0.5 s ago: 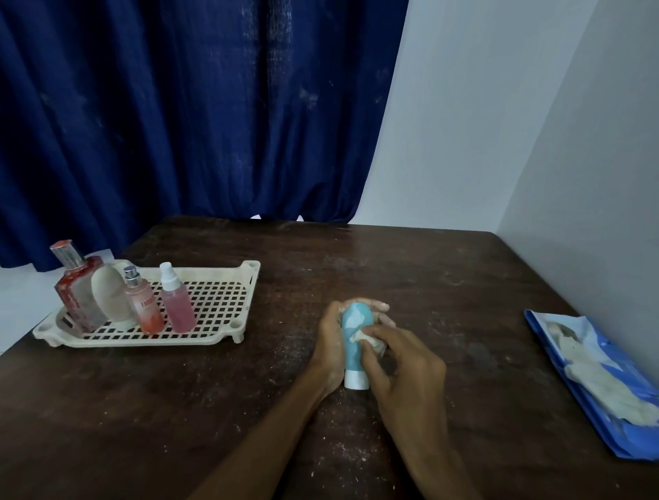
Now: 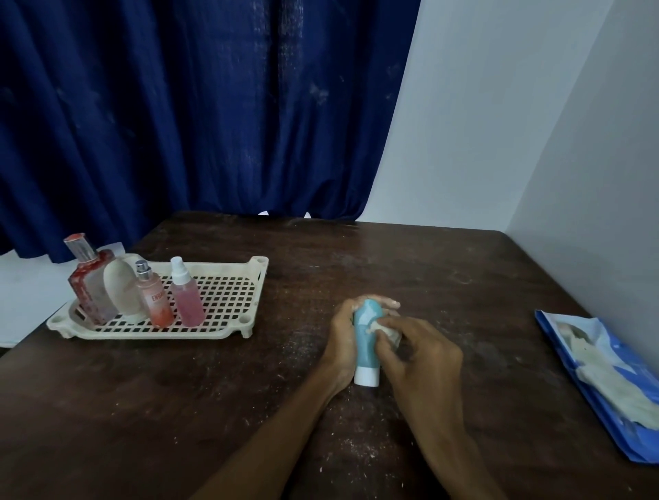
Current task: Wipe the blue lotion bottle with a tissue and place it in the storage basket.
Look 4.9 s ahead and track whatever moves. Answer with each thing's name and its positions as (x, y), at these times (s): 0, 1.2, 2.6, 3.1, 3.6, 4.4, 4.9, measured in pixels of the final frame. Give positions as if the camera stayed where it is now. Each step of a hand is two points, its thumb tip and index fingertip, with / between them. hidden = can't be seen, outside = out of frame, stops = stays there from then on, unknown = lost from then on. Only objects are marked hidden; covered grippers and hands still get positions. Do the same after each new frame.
light blue lotion bottle with white cap: (368, 342) (370, 341) (371, 354) (366, 337) (368, 338) (365, 327) (378, 318)
small crumpled white tissue: (384, 331) (383, 327) (370, 315) (385, 338) (386, 321) (393, 357) (421, 352)
left hand: (360, 301)/(395, 308) (368, 303)/(394, 305) (348, 282)/(394, 307) (342, 280)/(387, 299) (349, 279)/(381, 314) (378, 300)/(369, 298) (393, 329)/(368, 287)
right hand: (381, 338)/(381, 321) (380, 333)/(380, 316) (373, 318)/(366, 303) (382, 339)/(380, 323) (386, 319)/(381, 307) (404, 361)/(397, 347) (427, 354)/(422, 343)

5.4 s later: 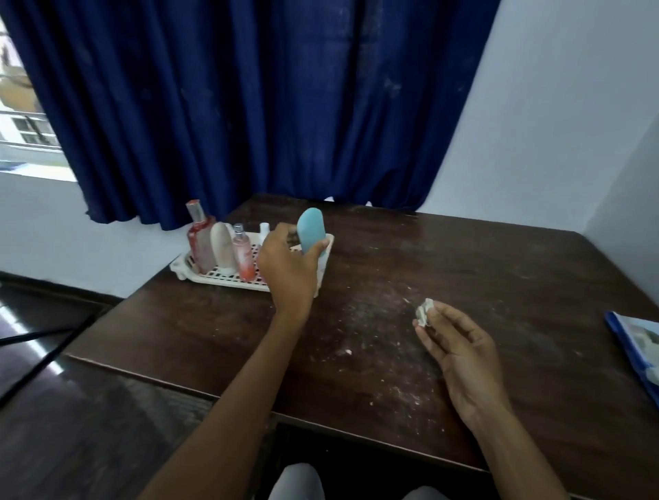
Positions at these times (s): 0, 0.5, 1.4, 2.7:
light blue lotion bottle with white cap: (312, 235) (298, 252) (301, 257) (301, 257)
small crumpled white tissue: (424, 311) (416, 317) (419, 317) outside
left hand: (326, 235)/(301, 230) (312, 256)/(289, 252) (377, 292)/(378, 280) outside
right hand: (432, 314)/(428, 304) (427, 320)/(419, 308) (427, 320)/(423, 307) outside

